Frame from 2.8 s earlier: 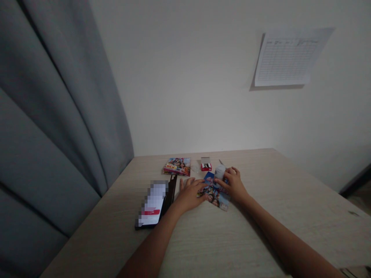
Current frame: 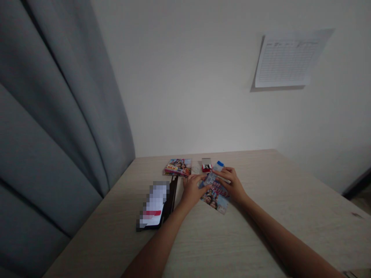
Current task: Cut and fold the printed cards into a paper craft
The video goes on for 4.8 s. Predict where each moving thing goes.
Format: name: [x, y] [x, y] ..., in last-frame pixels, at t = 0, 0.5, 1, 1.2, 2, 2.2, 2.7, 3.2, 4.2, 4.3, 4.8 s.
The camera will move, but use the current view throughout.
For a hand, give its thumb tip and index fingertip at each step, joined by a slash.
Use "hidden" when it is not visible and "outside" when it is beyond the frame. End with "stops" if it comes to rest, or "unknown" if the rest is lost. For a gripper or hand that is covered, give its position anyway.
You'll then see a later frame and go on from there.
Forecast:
small glue bottle with blue cap: [214, 173] [212, 174] [199, 171] [197, 171] [197, 169] [198, 167] [197, 164] stops
left hand: [210, 186]/[208, 177] [208, 184]/[207, 175] [197, 180]/[194, 173] [197, 180]/[194, 174] [198, 183]/[198, 180] [201, 182]/[200, 178] [202, 179]/[201, 173] [208, 191]/[207, 186] [206, 195]/[205, 185] stops
right hand: [218, 179]/[213, 171] [218, 179]/[211, 171] [222, 175]/[218, 163] [222, 175]/[219, 163] [225, 176]/[222, 162] [225, 175]/[222, 162] [224, 179]/[218, 169] [227, 186]/[223, 184] [221, 204]/[221, 197] stops

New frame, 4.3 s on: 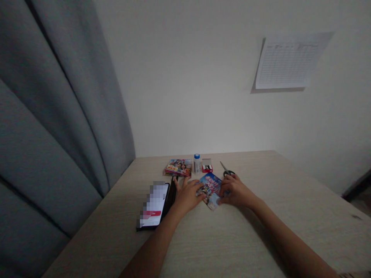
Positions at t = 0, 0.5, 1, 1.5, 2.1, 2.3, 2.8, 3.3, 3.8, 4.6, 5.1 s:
left hand: [205, 196]/[205, 185] [205, 196]/[205, 185] [206, 195]/[205, 185] [206, 196]/[206, 186] [214, 200]/[213, 197] [215, 200]/[214, 197] [212, 194]/[211, 193] [210, 193]/[208, 186] [209, 196]/[208, 182] [209, 196]/[211, 188] [209, 196]/[211, 188]
right hand: [220, 205]/[221, 199] [219, 205]/[221, 200] [219, 203]/[222, 200] [220, 201]/[221, 200] [219, 198]/[220, 198] [219, 198]/[221, 197] [218, 198]/[220, 197] [218, 190]/[217, 191] [218, 189]/[215, 188] [217, 189]/[215, 190] [216, 193]/[215, 188]

